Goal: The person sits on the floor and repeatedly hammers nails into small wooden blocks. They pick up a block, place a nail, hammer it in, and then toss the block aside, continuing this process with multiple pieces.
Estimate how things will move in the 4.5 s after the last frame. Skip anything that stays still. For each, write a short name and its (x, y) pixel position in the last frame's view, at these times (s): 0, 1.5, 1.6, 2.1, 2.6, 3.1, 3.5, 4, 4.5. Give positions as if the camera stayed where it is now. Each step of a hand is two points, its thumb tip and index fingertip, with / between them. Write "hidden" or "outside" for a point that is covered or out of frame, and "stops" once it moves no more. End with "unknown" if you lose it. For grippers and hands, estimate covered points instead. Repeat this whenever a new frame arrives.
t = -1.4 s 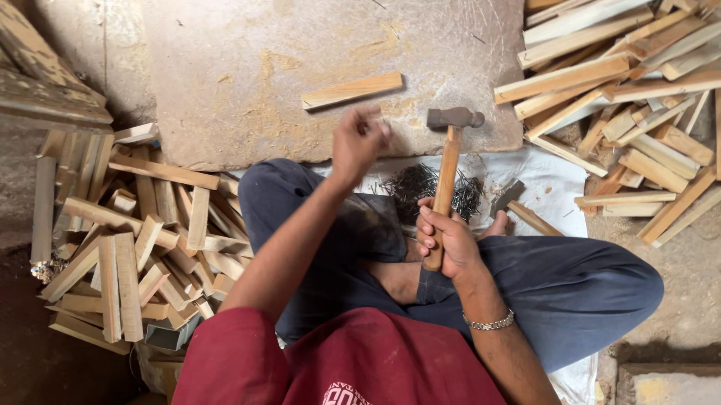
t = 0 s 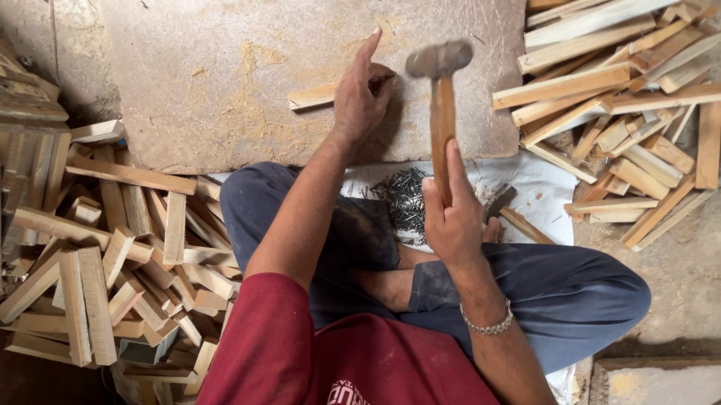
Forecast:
ball-peen hammer with wooden handle: (443, 118) (421, 205) (418, 205) (418, 217) (431, 194) (431, 193) (427, 194) (425, 199) (426, 200)
light orange wooden block: (336, 91) (340, 82) (372, 77) (629, 95) hidden hidden hidden hidden hidden
pale whitish wooden block: (95, 132) (95, 132) (95, 132) (95, 132) (95, 132) (102, 115) (110, 97) (331, 81) (344, 99)
left hand: (395, 81)/(374, 34) (320, 93)/(325, 52) (350, 88)/(351, 42) (624, 117)/(650, 48) (111, 147)/(124, 131) (122, 123)/(124, 117) (112, 105)/(118, 93) (283, 91)/(278, 75) (291, 102)/(290, 97)
right hand: (427, 181)/(455, 144) (418, 224)/(424, 193) (412, 223)/(413, 196) (413, 224)/(409, 207) (423, 215)/(421, 204) (424, 217)/(420, 199) (419, 217)/(417, 198) stops

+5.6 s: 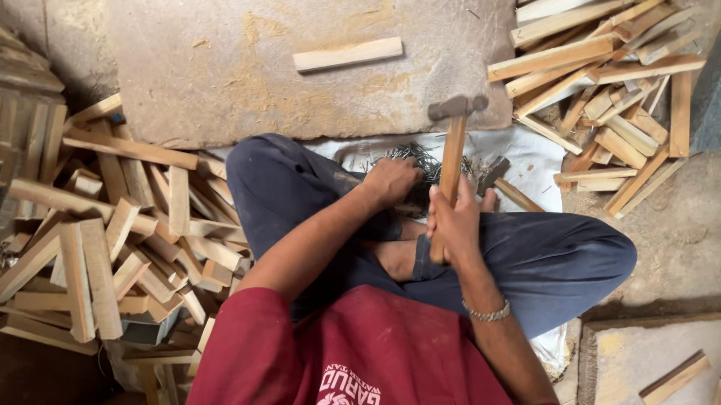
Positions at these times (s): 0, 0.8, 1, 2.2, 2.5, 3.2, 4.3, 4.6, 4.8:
ball-peen hammer with wooden handle: (451, 166) (450, 144) (449, 149) (447, 149) (448, 150) (446, 150) (444, 122) (427, 72) (426, 71)
pale whitish wooden block: (348, 54) (348, 54) (348, 54) (348, 54) (348, 54) (348, 54) (329, 61) stops
left hand: (413, 184)/(414, 179) (419, 188)/(419, 179) (417, 179)/(416, 176) (401, 158)/(402, 148) (410, 162)/(408, 157) (367, 66)/(368, 62) (380, 47)/(377, 27) (388, 51)/(366, 6) (388, 49)/(364, 2)
right hand: (432, 189)/(442, 173) (438, 170)/(443, 152) (441, 170)/(441, 167) (437, 169)/(436, 153) (437, 170)/(435, 159) (434, 172)/(434, 162) (433, 159)/(461, 118) (416, 127)/(437, 83) (419, 126)/(439, 84)

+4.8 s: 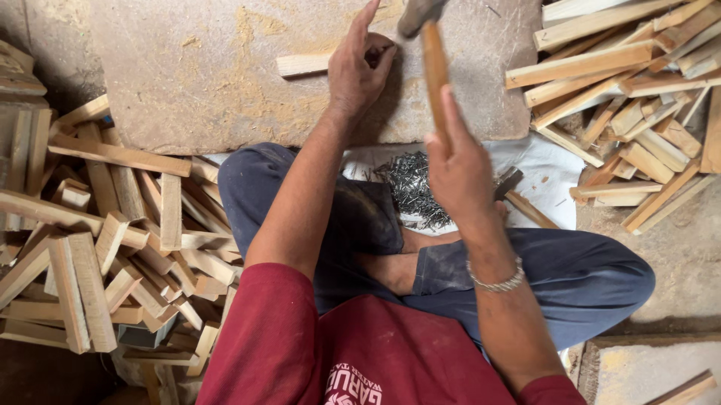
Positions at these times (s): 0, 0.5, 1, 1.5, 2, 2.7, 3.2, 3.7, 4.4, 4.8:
ball-peen hammer with wooden handle: (436, 77) (423, 89) (442, 170) (440, 167) (441, 169) (466, 167) (442, 107) (469, 167) stops
pale whitish wooden block: (326, 63) (324, 63) (320, 64) (337, 56) (359, 60) (347, 73) stops
left hand: (396, 44)/outside (373, 52)/outside (371, 54)/(385, 16) (300, 24)/(272, 21) (360, 65)/(353, 45) (424, 189)/(424, 184) (427, 187)/(430, 180) (421, 173)/(414, 172) (413, 158)/(420, 149) (380, 39)/(388, 44)
right hand: (426, 137)/(450, 90) (414, 142)/(436, 98) (427, 200)/(454, 164) (424, 198)/(452, 159) (426, 200)/(454, 163) (452, 190)/(493, 152) (430, 147)/(457, 97) (454, 194)/(480, 153) (449, 194)/(474, 153) (450, 197)/(472, 157)

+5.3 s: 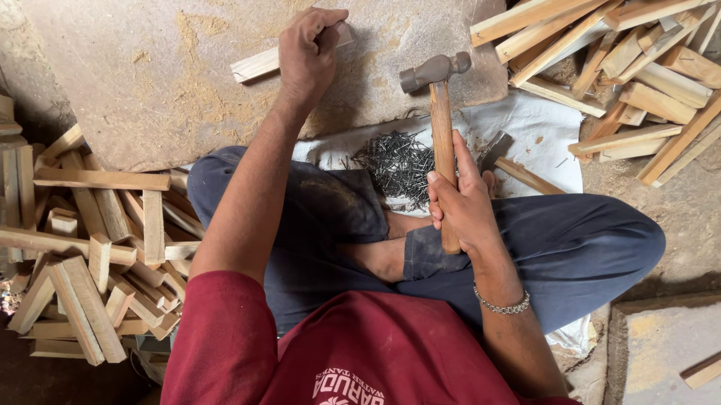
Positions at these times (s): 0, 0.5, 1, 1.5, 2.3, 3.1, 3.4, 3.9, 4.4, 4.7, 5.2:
ball-peen hammer with wooden handle: (443, 141) (444, 140) (413, 73) (411, 36) (416, 155) (406, 149) (418, 148) (426, 141) (423, 143) (419, 147) (420, 150)
pale whitish wooden block: (278, 58) (278, 58) (270, 58) (262, 58) (267, 61) hidden hidden hidden hidden hidden hidden
brown grained wooden block: (63, 144) (63, 144) (63, 144) (63, 144) (63, 144) (63, 144) (63, 144) (65, 136) (79, 101) (301, 52) (301, 51)
left hand: (332, 21)/(341, 18) (336, 23)/(344, 19) (353, 27)/outside (350, 29)/outside (324, 19)/outside unknown
right hand: (430, 176)/(453, 132) (431, 177)/(454, 133) (407, 141)/(429, 89) (403, 108)/(430, 46) (408, 189)/(431, 143) (398, 186)/(415, 143) (408, 176)/(427, 133) (419, 171)/(437, 126) (414, 174)/(435, 128) (411, 178)/(432, 135) (411, 180)/(431, 137)

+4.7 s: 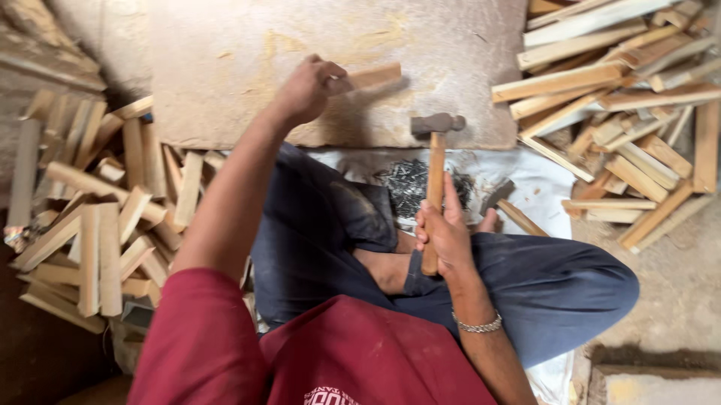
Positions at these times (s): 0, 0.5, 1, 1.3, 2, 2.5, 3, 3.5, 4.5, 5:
ball-peen hammer with wooden handle: (435, 180) (436, 182) (449, 139) (447, 127) (462, 172) (458, 175) (459, 178) (457, 171) (461, 97) (430, 108)
left hand: (335, 80)/(337, 76) (385, 161)/(380, 153) (420, 198)/(425, 194) (425, 195)/(427, 189) (403, 162)/(406, 159) (397, 74)/(400, 75) (394, 70)/(400, 69) (407, 76)/(408, 68) (392, 79)/(380, 24) (391, 73)/(386, 22)
right hand: (424, 204)/(446, 173) (424, 204)/(446, 174) (429, 175)/(457, 137) (430, 165)/(460, 123) (446, 199)/(472, 164) (441, 200)/(466, 167) (441, 204)/(467, 171) (440, 202)/(467, 164) (433, 151)/(457, 117) (423, 161)/(441, 123)

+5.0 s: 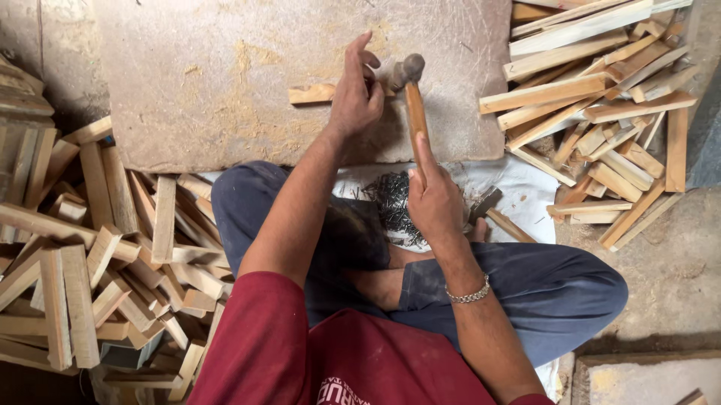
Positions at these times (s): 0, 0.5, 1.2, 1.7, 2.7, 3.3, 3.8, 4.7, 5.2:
ball-peen hammer with wooden handle: (417, 121) (439, 187) (440, 185) (423, 154) (436, 180) stops
left hand: (372, 80)/(367, 30) (387, 63)/(395, 38) (373, 183)/(368, 170) (406, 209)/(405, 205) (398, 180)/(392, 182) (375, 184)/(374, 173) (391, 193)/(392, 171) (384, 181)/(382, 176) (372, 78)/(373, 75)
right hand: (411, 175)/(428, 136) (424, 217)/(449, 179) (422, 218)/(447, 181) (412, 197)/(432, 159) (420, 212)/(445, 172) (417, 211)/(440, 171) (417, 204)/(441, 165) (417, 211)/(441, 171) (416, 215)/(440, 176)

